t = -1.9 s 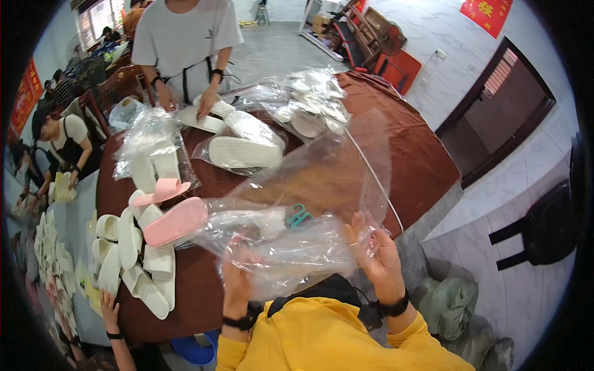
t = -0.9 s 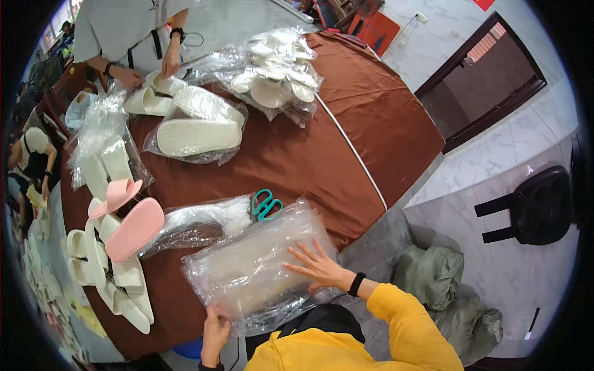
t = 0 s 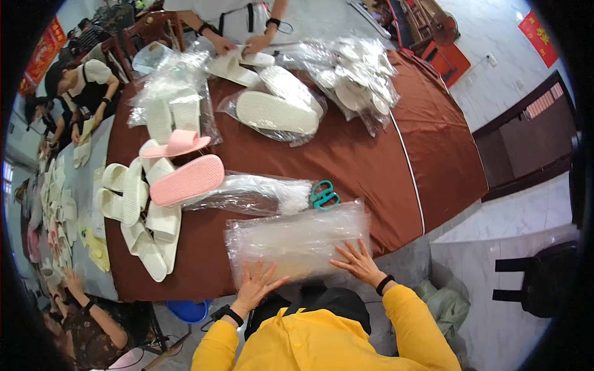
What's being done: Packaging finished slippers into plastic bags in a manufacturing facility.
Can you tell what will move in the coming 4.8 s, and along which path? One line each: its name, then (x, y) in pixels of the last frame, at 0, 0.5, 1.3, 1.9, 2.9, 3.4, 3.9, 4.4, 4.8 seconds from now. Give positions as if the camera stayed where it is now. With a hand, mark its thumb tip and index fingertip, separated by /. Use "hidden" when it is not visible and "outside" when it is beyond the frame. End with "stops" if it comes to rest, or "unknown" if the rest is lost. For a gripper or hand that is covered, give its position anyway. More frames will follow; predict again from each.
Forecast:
pink slipper: (187, 180) (189, 180) (164, 178) (236, 242) (248, 245) (248, 240) (250, 244) stops
pink slipper: (176, 145) (176, 145) (227, 174) (284, 229) stops
empty clear plastic bags: (297, 244) (314, 236) stops
thin plastic tie: hidden hidden hidden hidden (304, 194) (308, 189) (324, 181) (454, 185) (322, 273)
left hand: (261, 282)/(286, 276) (188, 197)/(188, 171) (129, 229)/(168, 194) (242, 259)/(251, 245) (249, 268)/(234, 256) (276, 255)/(269, 235) (243, 203)/(236, 186) (239, 207)/(232, 190) (311, 279)/(311, 268)
right hand: (351, 265)/(330, 260) (344, 253)/(336, 242) (272, 250)/(283, 190) (295, 234)/(295, 210) (307, 198)/(310, 196) (312, 191)/(313, 188) (339, 180)/(340, 179) (479, 197)/(479, 193) (352, 264)/(359, 254)

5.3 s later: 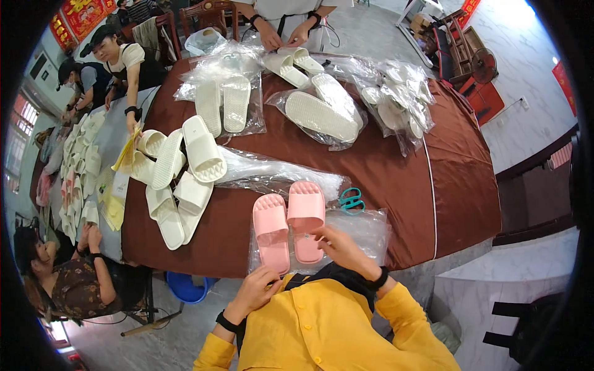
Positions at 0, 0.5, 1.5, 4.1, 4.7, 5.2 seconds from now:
pink slipper: (271, 233) (271, 233) (272, 228) (263, 227) (258, 222) (236, 228)
pink slipper: (306, 220) (306, 220) (307, 221) (299, 225) (301, 221) (286, 231)
thin plastic tie: (299, 252) (291, 254) (296, 213) (280, 218) (277, 226) hidden
left hand: (281, 282)/(277, 280) (278, 288)/(273, 286) (283, 241)/(279, 242) (276, 223)/(277, 218) (272, 231)/(274, 229) (230, 216)/(231, 209)
right hand: (323, 240)/(317, 231) (311, 247)/(303, 237) (318, 186)/(315, 183) (286, 221)/(287, 215) (280, 229)/(281, 223) (272, 218)/(270, 211)

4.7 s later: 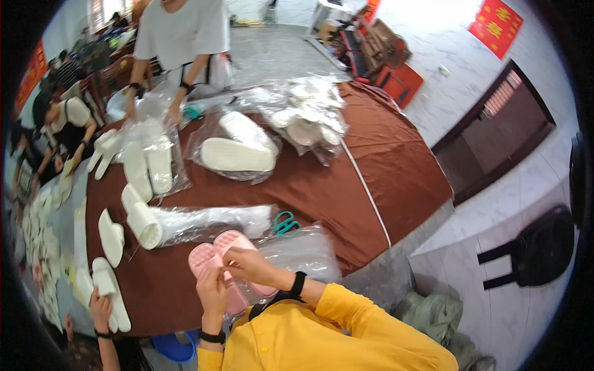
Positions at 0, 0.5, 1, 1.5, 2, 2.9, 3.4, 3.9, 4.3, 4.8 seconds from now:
pink slipper: (210, 268) (194, 279) (137, 283) stops
pink slipper: (243, 257) (230, 270) (144, 259) (147, 264) (149, 268) stops
clear plastic slipper bag: hidden hidden (328, 117) (328, 117) (339, 143) (312, 186) (327, 170) (113, 209) (141, 249) (152, 254)
clear plastic slipper bag: hidden hidden (312, 128) (301, 129) (300, 176) (274, 210) stops
left hand: (221, 274)/(222, 271) (180, 271)/(179, 264) (131, 275)/(126, 266) (185, 282)/(183, 276) (201, 280)/(202, 273) (216, 272)/(216, 263) (269, 205)/(250, 191) (161, 272)/(153, 253) (163, 291)/(151, 286) (153, 307)/(123, 293)
right hand: (226, 270)/(226, 264) (216, 262)/(211, 256) (309, 169)/(307, 166) (290, 141)/(287, 121) (314, 186)/(308, 166) (333, 197)/(346, 197) (349, 182)/(347, 166) (149, 188)/(147, 180) (175, 246)/(158, 209) (194, 276)/(162, 257)

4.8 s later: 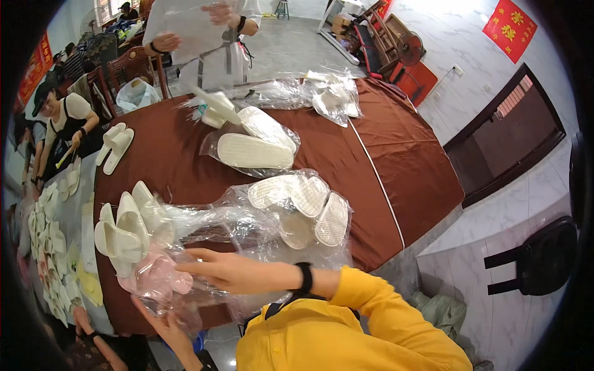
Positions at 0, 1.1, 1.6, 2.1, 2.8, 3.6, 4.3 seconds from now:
clear plastic slipper bag: (172, 264) (201, 193) (196, 199) (54, 303) (133, 325) (242, 242) (251, 251)
clear plastic slipper bag: (297, 211) (297, 217) (294, 219) (130, 247) (33, 217) (209, 80) (246, 236)
left hand: (167, 311)/(136, 297) (251, 253)/(238, 247) (240, 234)/(238, 238) (95, 319)/(93, 310) (165, 338)/(157, 333) (243, 301)/(230, 266) (234, 277)/(233, 269)
right hand: (213, 281)/(179, 263) (324, 202)/(323, 203) (318, 200)/(314, 201) (127, 199)/(130, 199) unknown

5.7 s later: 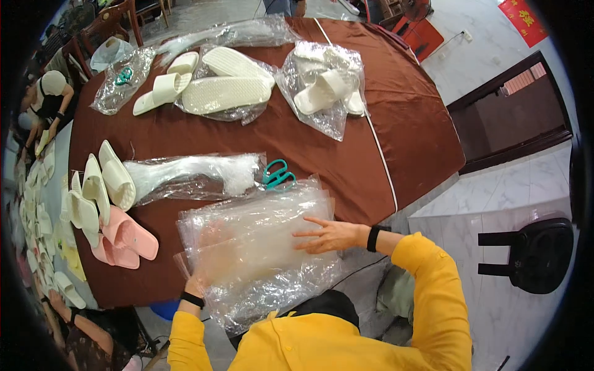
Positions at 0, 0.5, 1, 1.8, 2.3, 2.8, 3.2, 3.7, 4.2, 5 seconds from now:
clear plastic slipper bag: (258, 255) (264, 244) (262, 238) (261, 229) stops
clear plastic slipper bag: (255, 239) (261, 240) (263, 234) (261, 226) stops
bunch of clear slipper bags: (323, 85) (323, 85) (323, 85) (323, 85) (342, 85) (328, 99) (325, 88) (328, 117) (180, 122) (219, 162)
white slipper: (322, 93) (322, 93) (322, 93) (322, 93) (336, 98) (324, 124) (312, 103) (314, 116) hidden hidden
left hand: (215, 272)/(217, 258) (266, 293)/(268, 264) (254, 287)/(264, 260) (224, 275)/(243, 259) (224, 269)/(227, 251) (228, 269)/(231, 252) (221, 252)/(224, 237) (208, 257)/(210, 242) (171, 233)/(174, 207) (206, 220)/(212, 209)
right hand: (320, 251)/(313, 252) (324, 252)/(316, 253) (301, 284)/(298, 269) (326, 145)/(325, 138) (322, 114)/(348, 124) (349, 136)/(352, 129) (336, 110)/(336, 105) (358, 151)/(347, 150) (294, 145)/(278, 143) (339, 186)/(323, 166)

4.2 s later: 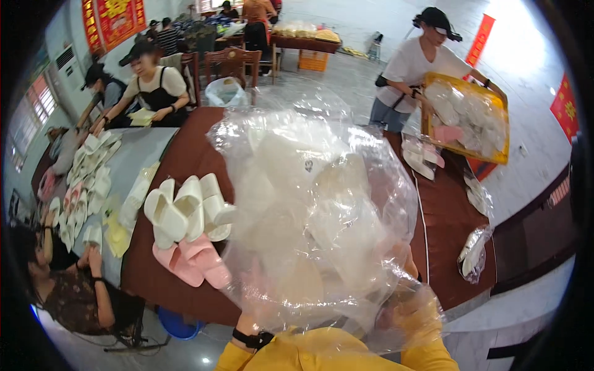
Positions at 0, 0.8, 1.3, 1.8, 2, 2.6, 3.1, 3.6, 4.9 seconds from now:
bunch of clear slipper bags: (316, 213) (333, 246) (250, 246) (186, 200) (209, 196) (308, 268) (293, 275) (283, 273) (317, 306)
left hand: (257, 280)/(260, 260) (280, 280)/(285, 274) (251, 292)/(251, 283) (210, 270)/(211, 264) (213, 264)/(211, 256) (265, 303)/(261, 280) (263, 302)/(227, 285) (253, 299)/(259, 295) (265, 341)/(253, 315)
right hand: (371, 249)/(360, 243) (394, 283)/(387, 267) (308, 259)/(300, 238) (227, 206)/(225, 193) (248, 199)/(245, 183) (363, 255)/(357, 232) (338, 270)/(346, 245) (283, 295)/(280, 270) (344, 334)/(335, 333)

